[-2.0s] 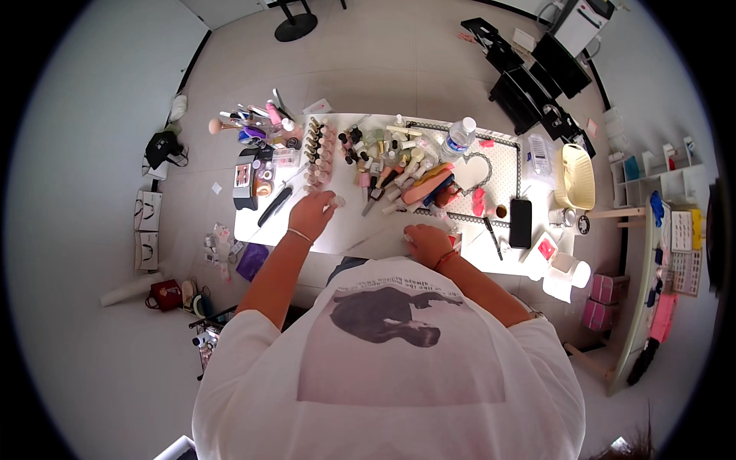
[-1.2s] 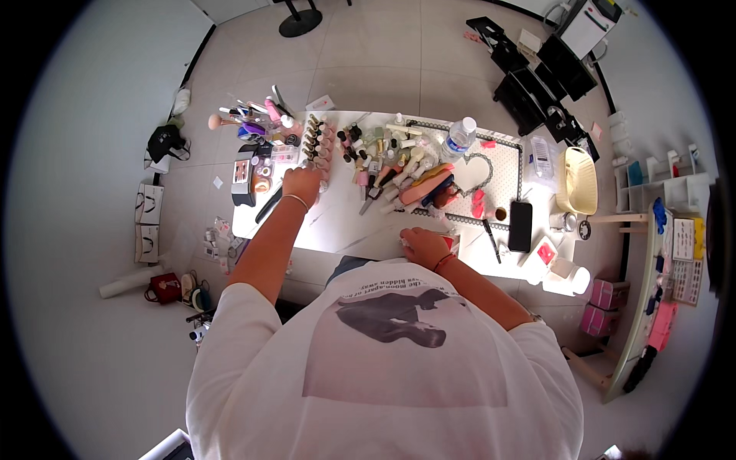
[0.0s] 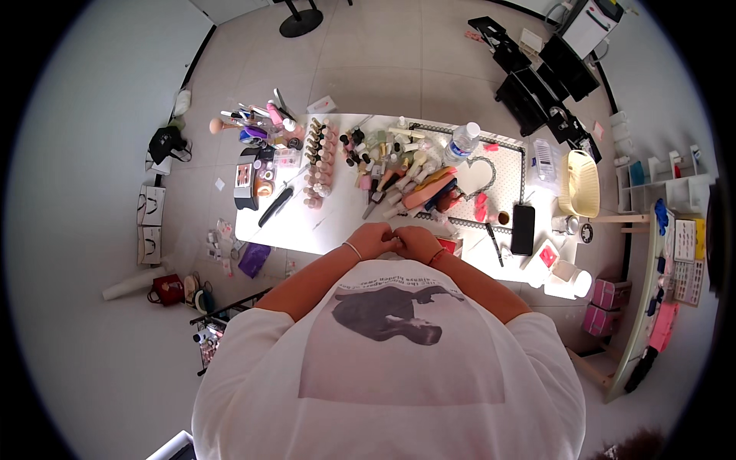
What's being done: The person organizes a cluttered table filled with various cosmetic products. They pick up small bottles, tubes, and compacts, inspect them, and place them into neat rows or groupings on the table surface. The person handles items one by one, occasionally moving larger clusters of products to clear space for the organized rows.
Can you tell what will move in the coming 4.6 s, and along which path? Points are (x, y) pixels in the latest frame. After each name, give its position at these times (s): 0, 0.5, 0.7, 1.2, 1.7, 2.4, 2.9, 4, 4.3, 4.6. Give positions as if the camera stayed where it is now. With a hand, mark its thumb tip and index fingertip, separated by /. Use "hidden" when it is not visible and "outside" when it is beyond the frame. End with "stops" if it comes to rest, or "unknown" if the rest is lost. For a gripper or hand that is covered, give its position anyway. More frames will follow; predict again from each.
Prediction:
pale pink nail polish bottle: (394, 238) (380, 231) (347, 222) (320, 203) stops
small white-capped polish bottle: (442, 217) (442, 217) (442, 217) (442, 217) (450, 225) (446, 219) (402, 241) (386, 200) (364, 156) (358, 130)
left hand: (398, 247)/(387, 239) (378, 237)/(371, 231) (349, 226)/(345, 221) (316, 208)/(315, 200) (318, 206)/(315, 200) (319, 206)/(315, 194) (316, 198)/(313, 188) (342, 137)/(350, 136) (347, 140)/(350, 139) (347, 140)/(352, 138)
right hand: (395, 246)/(393, 237) (403, 238)/(400, 226) (437, 222)/(439, 219) (451, 226)/(457, 220) (446, 231)/(453, 226) (442, 223)/(447, 216) (406, 248)/(406, 242) (397, 224)/(401, 211) (377, 173)/(379, 168) (368, 145)/(368, 138)

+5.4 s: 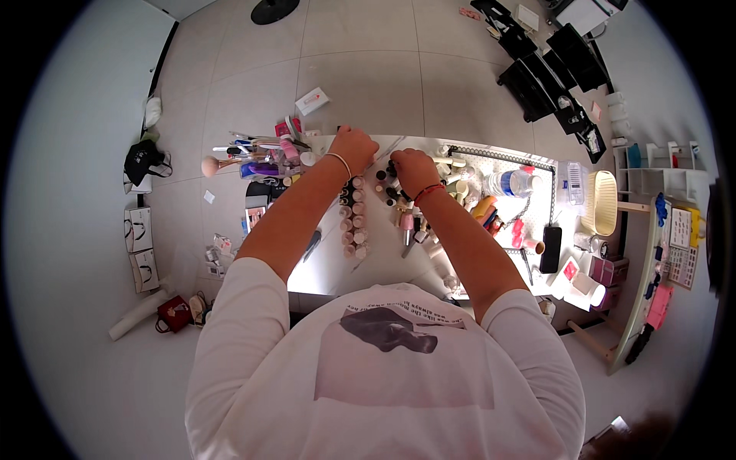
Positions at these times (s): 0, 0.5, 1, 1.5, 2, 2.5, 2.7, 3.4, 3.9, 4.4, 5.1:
left hand: (368, 156)/(365, 156) (367, 158)/(366, 155) (357, 164)/(359, 156) (353, 170)/(353, 161) (360, 169)/(361, 162) (380, 182)/(382, 176) (378, 180)/(378, 175) (371, 171)/(371, 163) (372, 170)/(370, 166) (371, 169)/(371, 165) (370, 193)/(373, 188)
right hand: (400, 164)/(398, 162) (400, 163)/(397, 161) (396, 158)/(391, 155) (391, 158)/(387, 155) (390, 157)/(385, 152) (398, 174)/(399, 166) (397, 175)/(397, 168) (393, 169)/(391, 166) (392, 168)/(389, 165) (391, 167)/(388, 163) (400, 195)/(396, 188)

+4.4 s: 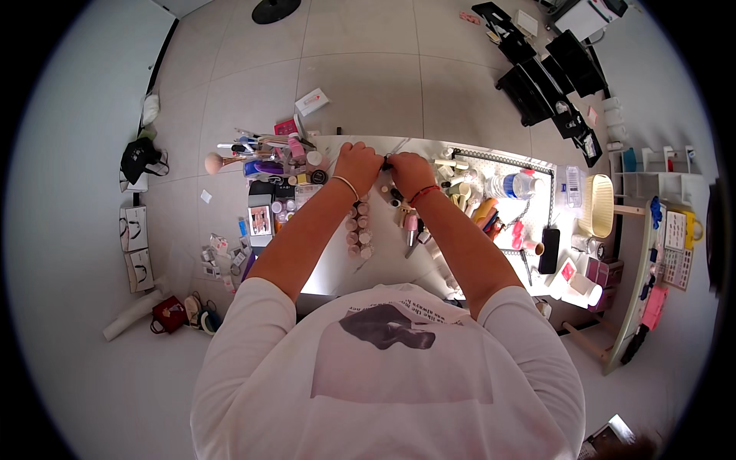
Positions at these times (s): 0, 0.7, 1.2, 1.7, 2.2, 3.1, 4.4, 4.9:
black-capped nail polish bottle: hidden (395, 192) (396, 192) (391, 189) (388, 176) stops
left hand: (375, 170)/(375, 166) (374, 193)/(377, 189) (379, 188)/(380, 188) (373, 179)/(371, 178) (372, 176)/(371, 177) (374, 179)/(372, 177) (384, 179)/(383, 174) (370, 183)/(369, 178)
right hand: (395, 168)/(392, 164) (404, 196)/(400, 189) (401, 194)/(398, 192) (396, 189)/(395, 187) (394, 176)/(390, 173) (395, 180)/(388, 176) stops

